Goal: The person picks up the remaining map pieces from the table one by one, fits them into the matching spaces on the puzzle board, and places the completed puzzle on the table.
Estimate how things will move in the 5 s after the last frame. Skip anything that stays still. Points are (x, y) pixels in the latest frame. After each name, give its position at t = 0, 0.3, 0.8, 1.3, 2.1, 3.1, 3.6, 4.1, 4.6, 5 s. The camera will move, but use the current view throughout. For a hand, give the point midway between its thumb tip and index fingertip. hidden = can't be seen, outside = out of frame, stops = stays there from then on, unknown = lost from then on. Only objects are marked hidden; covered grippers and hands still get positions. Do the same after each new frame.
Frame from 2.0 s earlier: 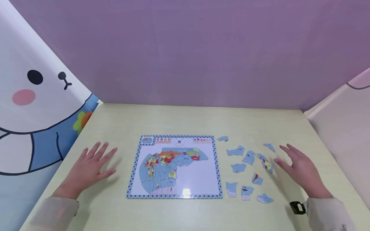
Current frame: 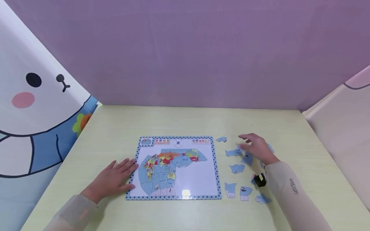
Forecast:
small light-blue puzzle piece: (221, 139) (221, 139) (221, 139) (222, 139) (222, 139) (222, 140) (221, 142) (211, 147) (202, 148) (195, 146)
right hand: (238, 141) (231, 137) (224, 136) (223, 138) (222, 140) (224, 140) (223, 141) (214, 145) (205, 146) (197, 144)

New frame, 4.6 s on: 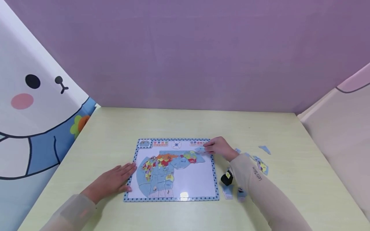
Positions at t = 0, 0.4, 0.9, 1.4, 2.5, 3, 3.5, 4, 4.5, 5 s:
small light-blue puzzle piece: (200, 150) (193, 148) (184, 148) (179, 147) (167, 148) (162, 149) (158, 150) (153, 152) stops
right hand: (203, 148) (195, 146) (185, 146) (181, 146) (168, 146) (163, 147) (158, 147) (154, 149) stops

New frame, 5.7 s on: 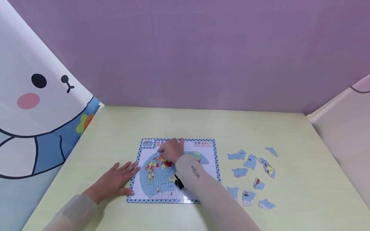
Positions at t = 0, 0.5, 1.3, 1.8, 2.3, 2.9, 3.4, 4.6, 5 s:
right hand: (157, 154) (163, 151) (191, 154) (211, 152) (227, 153) (237, 156) (240, 157) (239, 155) (238, 154)

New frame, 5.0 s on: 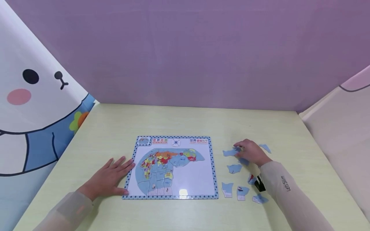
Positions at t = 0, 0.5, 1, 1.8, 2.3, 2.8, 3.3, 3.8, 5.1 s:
wide blue ocean puzzle piece: (232, 152) (232, 152) (231, 152) (232, 152) (232, 152) (232, 149) (233, 151) (238, 154) (222, 159)
right hand: (234, 151) (233, 151) (231, 153) (231, 154) (232, 155) (232, 152) (234, 153) (239, 156) (222, 158)

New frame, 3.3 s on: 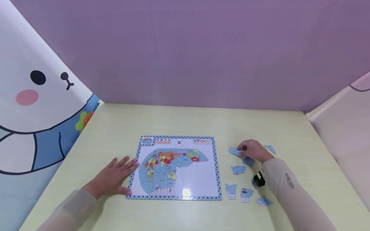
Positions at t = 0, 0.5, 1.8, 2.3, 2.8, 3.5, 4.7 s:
wide blue ocean puzzle piece: (237, 152) (241, 155) (225, 160) (215, 163) (210, 167) (202, 169) (188, 169)
right hand: (238, 154) (242, 157) (225, 159) (216, 163) (209, 166) (201, 167) (188, 169)

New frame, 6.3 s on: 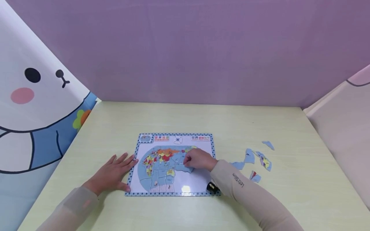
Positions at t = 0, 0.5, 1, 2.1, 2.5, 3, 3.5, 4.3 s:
right hand: (183, 167) (184, 166) (187, 164) (192, 164) (191, 164) (194, 163) (202, 154) (216, 152)

